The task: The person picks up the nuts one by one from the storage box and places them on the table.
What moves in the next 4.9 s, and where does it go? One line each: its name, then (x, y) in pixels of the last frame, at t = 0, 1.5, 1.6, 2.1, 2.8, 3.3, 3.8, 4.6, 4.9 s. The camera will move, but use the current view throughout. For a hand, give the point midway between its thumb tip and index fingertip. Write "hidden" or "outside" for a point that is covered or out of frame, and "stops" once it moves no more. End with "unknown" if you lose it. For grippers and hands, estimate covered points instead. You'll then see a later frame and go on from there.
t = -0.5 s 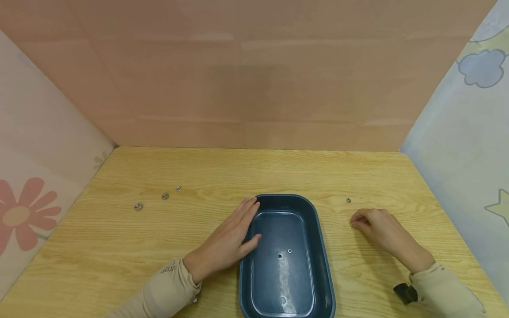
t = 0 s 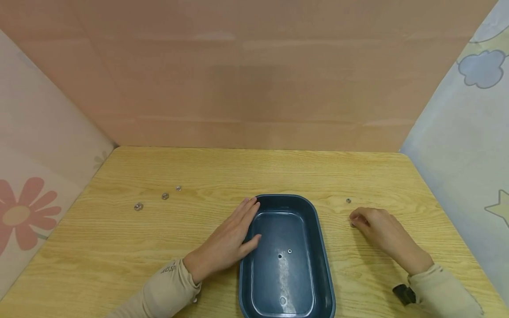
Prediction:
right hand: (357, 225) (326, 224) (323, 225) (312, 231) (299, 247) (293, 252) (293, 254) (295, 258) (298, 260)

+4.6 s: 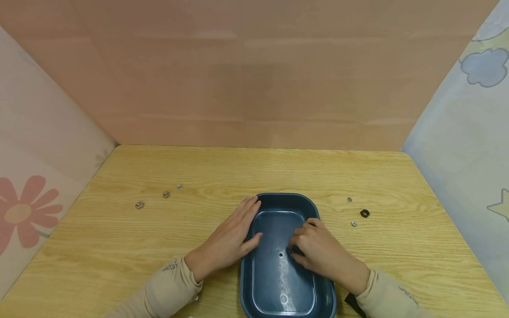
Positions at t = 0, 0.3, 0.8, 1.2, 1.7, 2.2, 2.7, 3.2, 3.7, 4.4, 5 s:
small silver nut: hidden hidden hidden hidden (291, 251) (287, 247) (299, 237) (320, 219) (343, 208) (358, 200) (364, 205)
right hand: (296, 257) (299, 258) (300, 261) (296, 259) (296, 257) (291, 253) (303, 243) (328, 223) (352, 214) (366, 203) (373, 208)

